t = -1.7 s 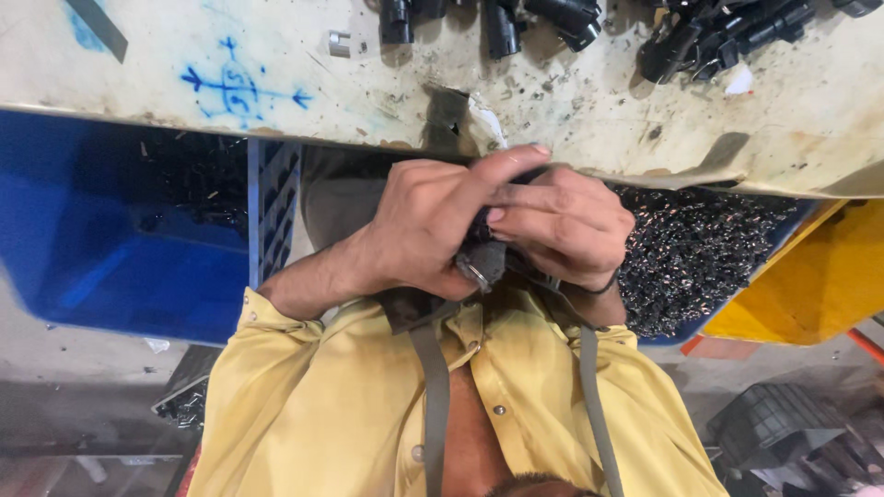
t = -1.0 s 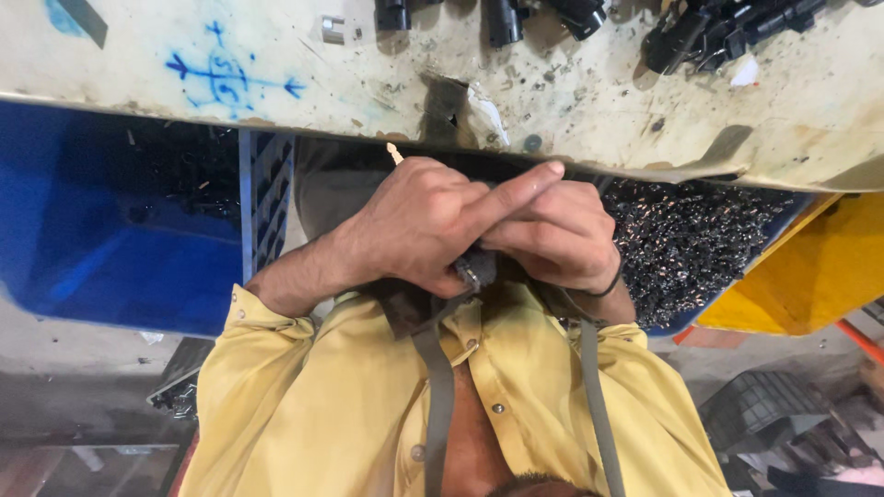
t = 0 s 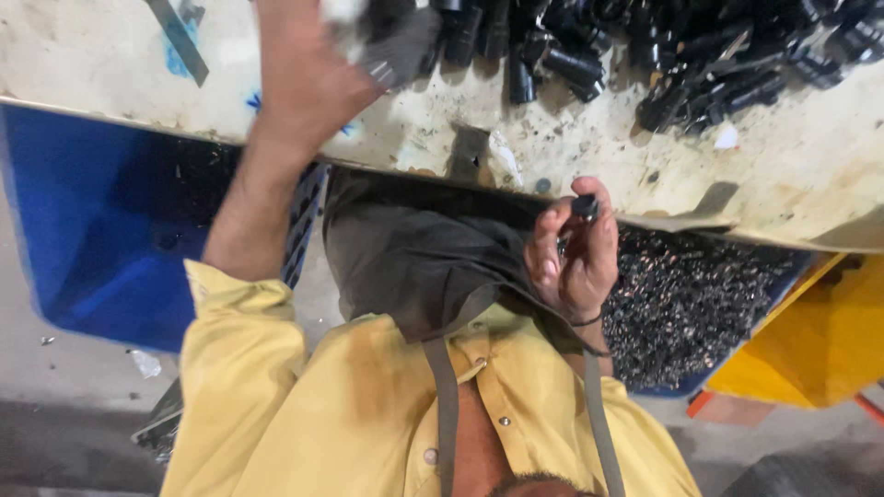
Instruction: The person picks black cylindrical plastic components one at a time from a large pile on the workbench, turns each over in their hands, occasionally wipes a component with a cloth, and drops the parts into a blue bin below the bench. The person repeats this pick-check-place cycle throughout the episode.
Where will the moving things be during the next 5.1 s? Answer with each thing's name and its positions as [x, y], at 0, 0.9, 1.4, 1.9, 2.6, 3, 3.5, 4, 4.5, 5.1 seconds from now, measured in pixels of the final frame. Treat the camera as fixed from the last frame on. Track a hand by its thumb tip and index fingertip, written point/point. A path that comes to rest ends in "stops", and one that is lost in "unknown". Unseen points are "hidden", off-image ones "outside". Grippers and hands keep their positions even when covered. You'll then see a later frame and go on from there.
black lock housing with key: hidden hidden hidden hidden [390, 171] [504, 273] hidden hidden hidden hidden
black lock housing with key: hidden hidden hidden hidden hidden hidden hidden [419, 38] [495, 237] [497, 284]
small black switch insert: hidden hidden hidden hidden hidden hidden [605, 174] [583, 224] [549, 253] hidden
right hand: [613, 212]/[583, 175] [518, 252]/[531, 236] [529, 293]/[549, 284] [601, 192]/[629, 164] [588, 230]/[576, 209] [518, 281]/[522, 267] [571, 203]/[574, 166] [597, 231]/[581, 195] [562, 257]/[576, 245] [515, 276]/[524, 271]

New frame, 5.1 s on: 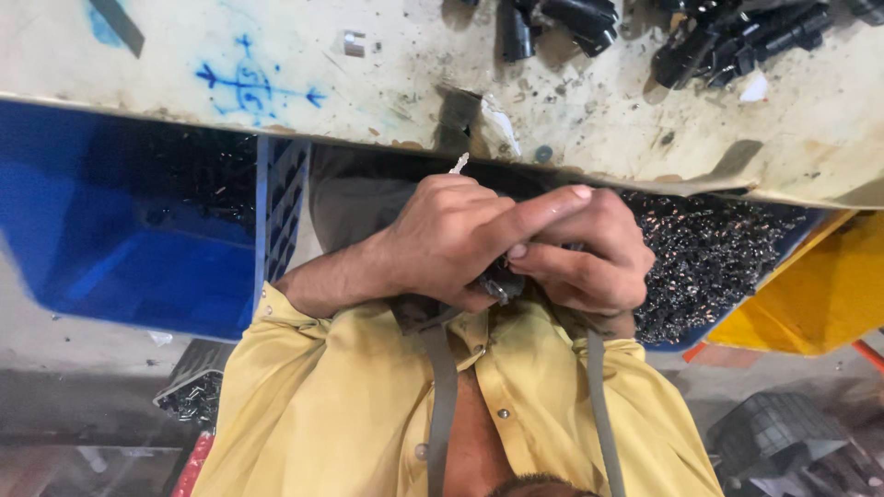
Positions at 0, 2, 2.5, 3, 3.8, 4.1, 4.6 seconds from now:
black lock housing with key: hidden hidden hidden hidden [465, 182] [510, 226] hidden
small black switch insert: hidden hidden hidden [751, 221] [570, 213] hidden hidden
right hand: [513, 257]/[524, 253] [702, 199]/[738, 191] [788, 255]/[779, 252] [779, 226]/[767, 218] [593, 228]/[610, 205] [520, 232]/[537, 222] [631, 152]/[587, 159]

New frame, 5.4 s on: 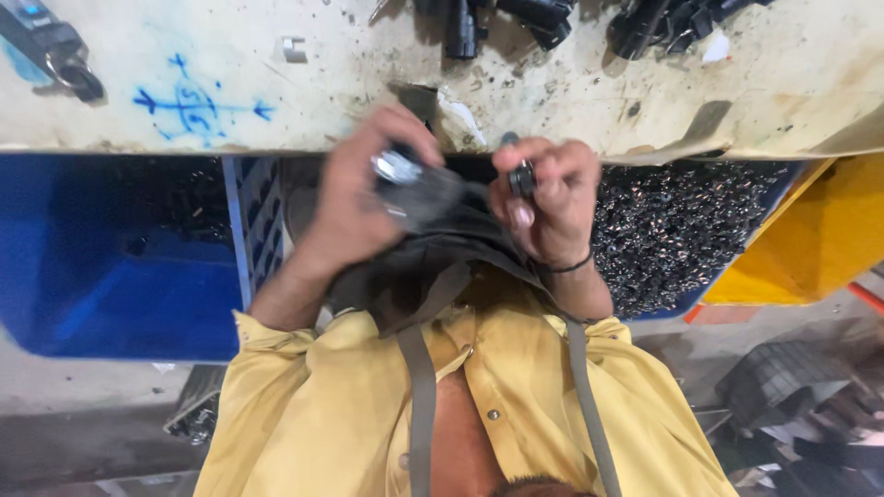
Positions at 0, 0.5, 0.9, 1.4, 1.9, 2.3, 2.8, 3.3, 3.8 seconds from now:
black lock housing with key: [396, 166] [471, 252] [476, 253] hidden hidden hidden hidden hidden hidden
black lock housing with key: hidden hidden hidden hidden hidden hidden [458, 208] [448, 251] hidden
small black switch insert: hidden hidden hidden hidden [537, 129] [543, 161] [522, 207] hidden hidden
left hand: [443, 175]/[425, 139] [469, 270]/[524, 159] [473, 288]/[532, 168] [438, 207]/[492, 152] [239, 226]/[200, 148] outside [486, 229]/[482, 156] [449, 271]/[504, 159] [238, 253]/[181, 170]
right hand: [554, 186]/[548, 168] [486, 250]/[488, 231] [490, 248]/[497, 240] [456, 231]/[457, 221] [567, 117]/[534, 92] [562, 177]/[552, 128] [534, 213]/[543, 201] [467, 255]/[465, 238] [571, 95]/[565, 58]

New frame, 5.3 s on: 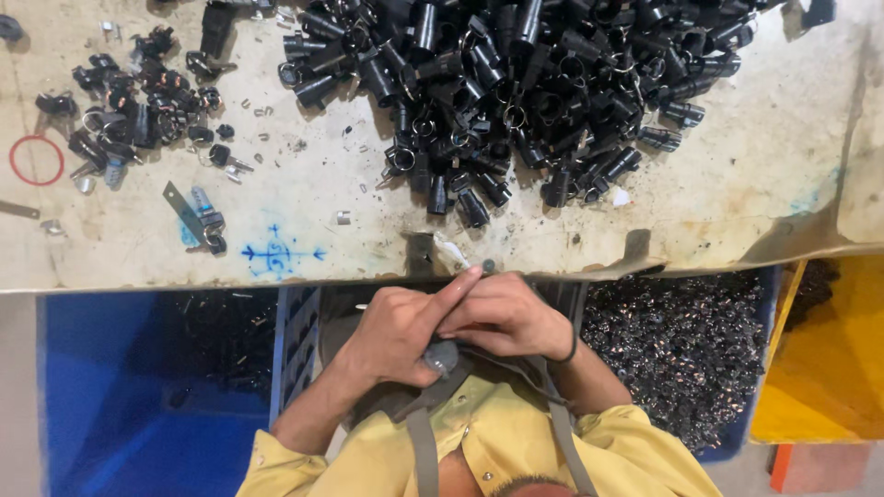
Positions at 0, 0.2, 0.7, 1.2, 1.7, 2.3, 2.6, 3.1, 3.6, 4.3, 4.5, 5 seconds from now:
black lock housing with key: hidden hidden hidden [346, 224] [452, 294] hidden hidden hidden hidden hidden hidden hidden
black lock housing with key: hidden hidden hidden hidden hidden hidden hidden hidden [457, 127] [464, 226] [478, 245] [469, 296]
handful of small black inserts: hidden hidden hidden hidden hidden hidden hidden hidden [725, 363] [739, 344] [697, 340] [508, 275]
left hand: [436, 353]/[466, 264] [388, 352]/[395, 277] [329, 143]/[313, 81] [377, 225]/[379, 221] [462, 308]/[474, 242] [301, 370]/[280, 289] [466, 268]/[516, 212] [456, 158]/[476, 131] [502, 144]/[466, 115] [479, 251]/[482, 229] [487, 272]/[496, 249] [481, 304]/[480, 280]
right hand: [451, 334]/[447, 326] [435, 329]/[420, 319] [541, 241]/[507, 230] [530, 259]/[516, 242] [466, 297]/[464, 288] [638, 260]/[643, 250] [683, 288]/[724, 287] [630, 298]/[663, 302] [766, 335]/[756, 326] [762, 327]/[755, 313] [718, 323]/[711, 302] [511, 244]/[495, 232]

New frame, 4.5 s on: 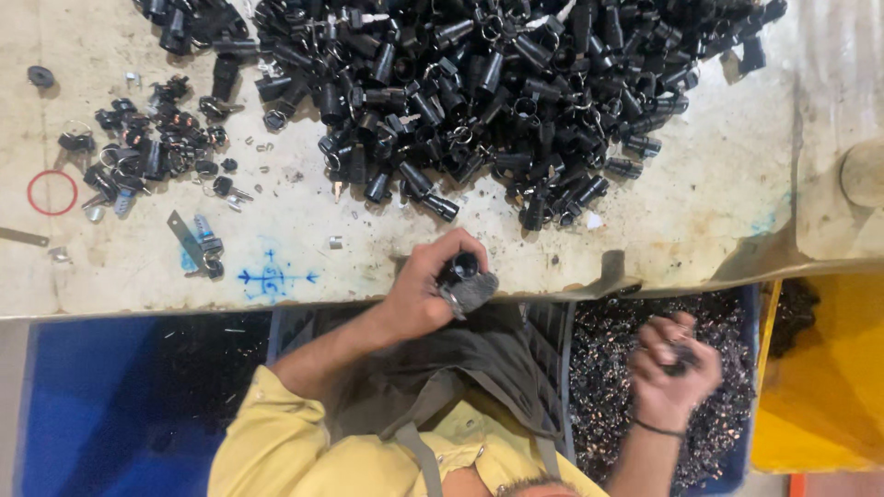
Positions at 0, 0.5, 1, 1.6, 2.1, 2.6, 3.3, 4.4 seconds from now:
black lock housing with key: [461, 266] [454, 316] [448, 305] hidden hidden hidden hidden hidden
black lock housing with key: hidden hidden hidden hidden hidden [367, 229] [434, 331] hidden
small black switch insert: hidden [475, 269] [479, 300] hidden hidden hidden hidden hidden
small black switch insert: hidden hidden hidden hidden [455, 265] [478, 280] [454, 304] hidden
handful of small black inserts: [677, 359] [492, 296] hidden hidden [479, 297] [493, 311] [491, 310] hidden
left hand: [470, 291]/[478, 269] [466, 324]/[464, 300] [456, 325]/[457, 276] [417, 353]/[432, 284] [376, 245]/[370, 182] [375, 235]/[377, 220] [457, 322]/[441, 285] [403, 382]/[433, 296]
right hand: [695, 341]/[687, 320] [493, 267]/[478, 256] [485, 300]/[488, 291] [446, 333]/[442, 323] [485, 266]/[461, 262] [497, 278]/[477, 258] [475, 307]/[462, 295] [428, 352]/[422, 343]

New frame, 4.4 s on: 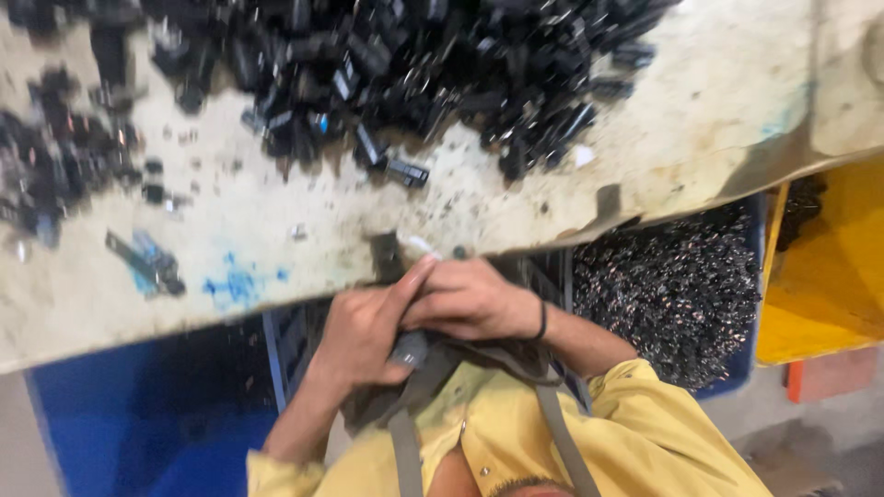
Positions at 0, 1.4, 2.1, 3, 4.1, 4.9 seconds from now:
black lock housing with key: hidden [433, 315] [406, 327] [413, 324] hidden hidden
small black switch insert: hidden hidden hidden hidden [453, 235] [485, 225]
handful of small black inserts: hidden hidden hidden hidden [473, 275] [488, 261]
left hand: [402, 356]/[416, 265] [458, 322]/[435, 246] [434, 329]/[412, 255] [431, 331]/[419, 249] [307, 245]/[275, 197] [446, 433]/[478, 409]
right hand: [420, 326]/[412, 319] [457, 316]/[457, 303] [413, 333]/[416, 318] [418, 322]/[418, 312] [474, 230]/[441, 215] [508, 221]/[482, 219]

